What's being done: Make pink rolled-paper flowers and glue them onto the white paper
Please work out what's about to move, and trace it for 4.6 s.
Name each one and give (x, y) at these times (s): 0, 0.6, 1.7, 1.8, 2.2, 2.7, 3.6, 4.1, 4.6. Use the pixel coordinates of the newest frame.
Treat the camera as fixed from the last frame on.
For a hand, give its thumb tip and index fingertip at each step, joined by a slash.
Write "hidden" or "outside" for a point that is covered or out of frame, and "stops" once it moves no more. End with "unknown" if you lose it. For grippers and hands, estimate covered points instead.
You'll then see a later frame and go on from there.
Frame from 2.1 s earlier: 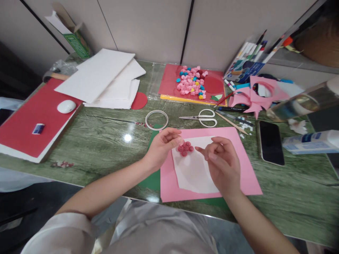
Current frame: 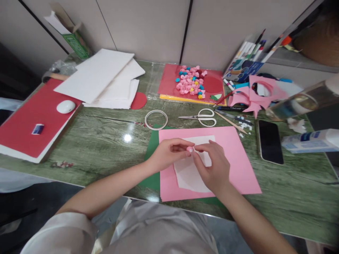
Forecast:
pink rolled-paper flower: (190, 150) (189, 149) (188, 150) (188, 150) (188, 149) (188, 148) (188, 150) (191, 153) (193, 156)
left hand: (192, 154)/(194, 146) (192, 153)/(192, 146) (191, 154)/(192, 148) (191, 154)/(192, 147) (191, 154)/(191, 148) (191, 152)/(191, 146) (192, 155)/(191, 148) (192, 160)/(193, 151) (191, 161)/(192, 153)
right hand: (196, 154)/(195, 150) (194, 153)/(191, 149) (194, 153)/(190, 151) (194, 153)/(190, 151) (194, 153)/(191, 151) (194, 153)/(192, 152) (194, 153)/(193, 154) (197, 152)/(195, 155) (255, 125)/(256, 125)

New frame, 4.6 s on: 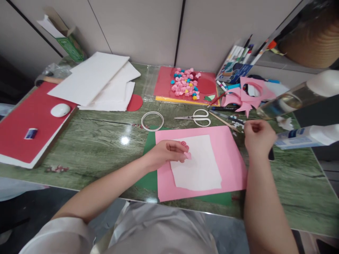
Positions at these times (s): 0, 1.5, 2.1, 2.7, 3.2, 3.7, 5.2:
left hand: (186, 160)/(187, 152) (186, 160)/(186, 151) (186, 157)/(187, 151) (185, 148)/(186, 151) (188, 153)/(186, 154) (189, 154)/(187, 156) (180, 155)/(181, 153)
right hand: (247, 124)/(247, 124) (240, 125)/(241, 120) (193, 159)/(194, 159) (192, 152)/(192, 150) (194, 153)/(195, 157) (197, 157)/(197, 158) (193, 153)/(194, 155)

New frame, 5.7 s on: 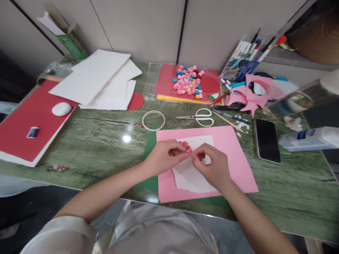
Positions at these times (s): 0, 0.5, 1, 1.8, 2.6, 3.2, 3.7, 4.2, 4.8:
pink rolled-paper flower: (190, 152) (187, 159) (187, 164) (190, 155) (187, 154) stops
left hand: (189, 154)/(188, 155) (188, 161)/(183, 162) (185, 165)/(183, 166) (179, 160)/(183, 157) (176, 160)/(179, 158) (176, 159)/(187, 152) (178, 162)/(187, 155) (178, 163)/(188, 154) (175, 164)/(189, 152)
right hand: (195, 155)/(196, 160) (193, 158)/(193, 161) (195, 167)/(193, 169) (196, 156)/(195, 159) (191, 154)/(193, 158) (191, 153)/(193, 158) (191, 152)/(194, 155) (192, 150)/(194, 153) (197, 145)/(197, 150)

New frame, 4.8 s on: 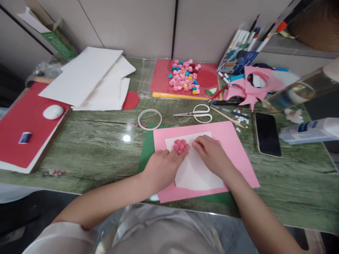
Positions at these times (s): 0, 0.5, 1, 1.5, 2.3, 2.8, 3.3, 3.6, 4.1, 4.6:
left hand: (173, 164)/(187, 151) (172, 167)/(185, 151) (170, 161)/(186, 147) (169, 168)/(185, 152) (165, 164)/(181, 147) (165, 162)/(180, 147) (166, 160)/(179, 147) (165, 160)/(179, 147) (167, 159)/(181, 146) (167, 164)/(178, 152)
right hand: (195, 143)/(195, 148) (194, 142)/(194, 147) (211, 131)/(208, 134) (217, 128)/(213, 132) (213, 128)/(211, 132) stops

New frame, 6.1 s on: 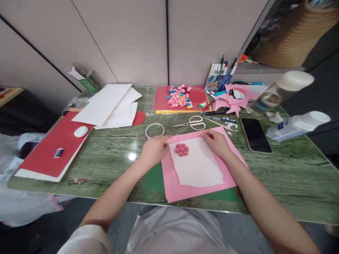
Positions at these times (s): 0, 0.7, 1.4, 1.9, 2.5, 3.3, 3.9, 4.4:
thin white tape roll: (155, 131) (172, 138) (176, 141) (172, 139) (174, 140) (177, 144) (155, 131) (155, 131)
left hand: (165, 146)/(171, 137) (176, 147)/(175, 146) (183, 153)/(181, 151) (181, 151)/(178, 150) (183, 154)/(180, 154) (186, 158)/(184, 157) (163, 137)/(162, 131) (184, 150)/(181, 150)
right hand: (203, 135)/(203, 139) (198, 137)/(195, 138) (190, 151)/(189, 151) (191, 150)/(187, 145) (189, 151)/(190, 152) (195, 146)/(194, 146) (199, 143)/(196, 140) (190, 151)/(185, 147)

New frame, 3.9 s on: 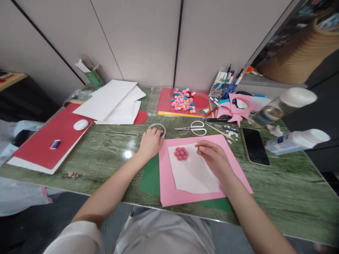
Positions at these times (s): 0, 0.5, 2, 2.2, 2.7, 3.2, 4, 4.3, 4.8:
pink rolled-paper flower: hidden hidden hidden hidden hidden hidden hidden (189, 103) (192, 143)
left hand: (163, 138)/(163, 133) (184, 154)/(182, 154) (182, 155)/(183, 156) (183, 157)/(185, 158) (184, 157)/(188, 157) (181, 154)/(187, 149) (186, 110)/(189, 110) (188, 106)/(189, 106) (193, 143)/(189, 140)
right hand: (200, 148)/(198, 146) (191, 156)/(186, 151) (189, 158)/(191, 156) (190, 157)/(190, 156) (193, 158)/(192, 158) (194, 158)/(191, 160) (219, 141)/(222, 140) (229, 137)/(234, 138) (205, 148)/(211, 144)

